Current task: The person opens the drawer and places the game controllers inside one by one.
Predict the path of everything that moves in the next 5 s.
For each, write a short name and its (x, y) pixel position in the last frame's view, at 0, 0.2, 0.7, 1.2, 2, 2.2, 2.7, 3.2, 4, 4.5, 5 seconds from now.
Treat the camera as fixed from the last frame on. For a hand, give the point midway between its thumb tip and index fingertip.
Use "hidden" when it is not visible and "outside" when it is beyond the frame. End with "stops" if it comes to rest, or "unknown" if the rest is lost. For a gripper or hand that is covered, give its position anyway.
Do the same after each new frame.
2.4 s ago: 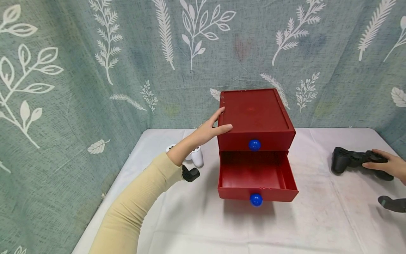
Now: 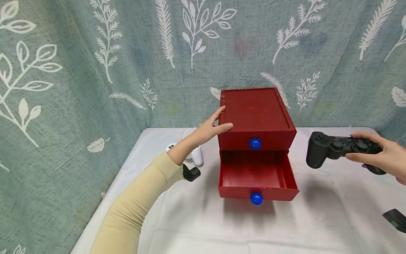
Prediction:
black game controller: (346, 146) (342, 149) (326, 158) (304, 159) (275, 160) (271, 160) (261, 168) (250, 168) stops
right hand: (340, 142) (336, 147) (319, 155) (298, 156) (271, 158) (266, 159) (257, 164) (250, 169) (250, 171) (252, 171) (257, 168)

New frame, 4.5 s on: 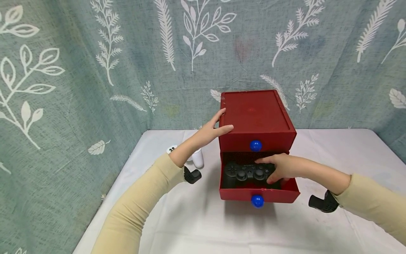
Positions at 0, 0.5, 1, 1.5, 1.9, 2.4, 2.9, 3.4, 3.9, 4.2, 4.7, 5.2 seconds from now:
right hand: (253, 172) (257, 169) (256, 183) (250, 205) (245, 210) (244, 205) (243, 203) (244, 199) (244, 198) (244, 199) (244, 206) (244, 200)

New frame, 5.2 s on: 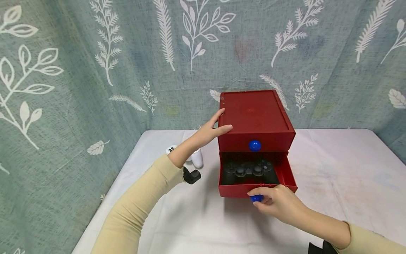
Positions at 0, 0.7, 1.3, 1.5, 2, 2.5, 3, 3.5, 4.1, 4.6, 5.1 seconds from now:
red drawer with blue knob: (257, 191) (253, 167) (252, 159) (253, 159) (252, 159) (252, 159) (252, 159) (252, 159) (252, 159) hidden hidden
red drawer with blue knob: (256, 143) (256, 143) (256, 143) (256, 143) (256, 143) (256, 143) (255, 143) (255, 143) (256, 147) (259, 162) (260, 174)
right hand: (243, 201) (241, 173) (241, 165) (241, 165) (245, 163) (253, 151) (247, 147) (245, 147) (246, 152) (250, 169) (253, 183)

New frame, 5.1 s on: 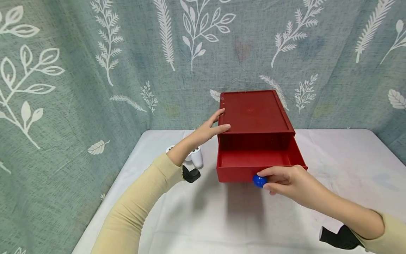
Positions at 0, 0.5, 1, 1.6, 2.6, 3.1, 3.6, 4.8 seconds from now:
red drawer with blue knob: (260, 174) (262, 183) stops
right hand: (253, 182) (255, 193) (257, 196) (272, 149) (269, 121) (269, 119) unknown

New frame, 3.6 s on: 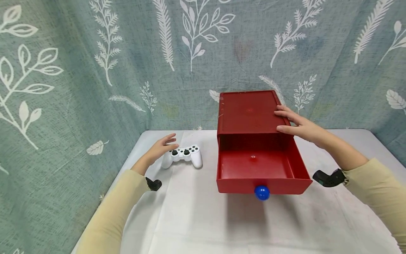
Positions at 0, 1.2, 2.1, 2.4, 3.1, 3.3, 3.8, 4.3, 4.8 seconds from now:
white game controller: (181, 153) (183, 154) (181, 147) (179, 142) (176, 126) (175, 124) (184, 121) (207, 133) (232, 144)
left hand: (170, 138) (170, 156) (164, 147) (162, 142) (156, 127) (156, 125) (162, 122) (184, 130) (208, 138)

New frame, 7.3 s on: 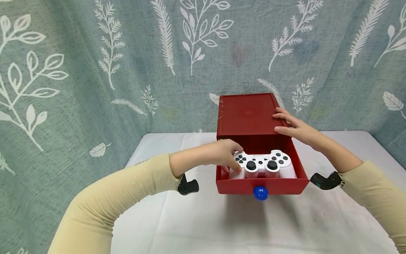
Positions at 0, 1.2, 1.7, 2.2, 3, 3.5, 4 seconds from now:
red drawer with blue knob: (261, 186) (261, 186) (261, 186) (262, 187) (260, 177) (257, 165) hidden
left hand: (235, 161) (242, 166) (252, 206) (258, 200) (257, 184) (256, 172) unknown

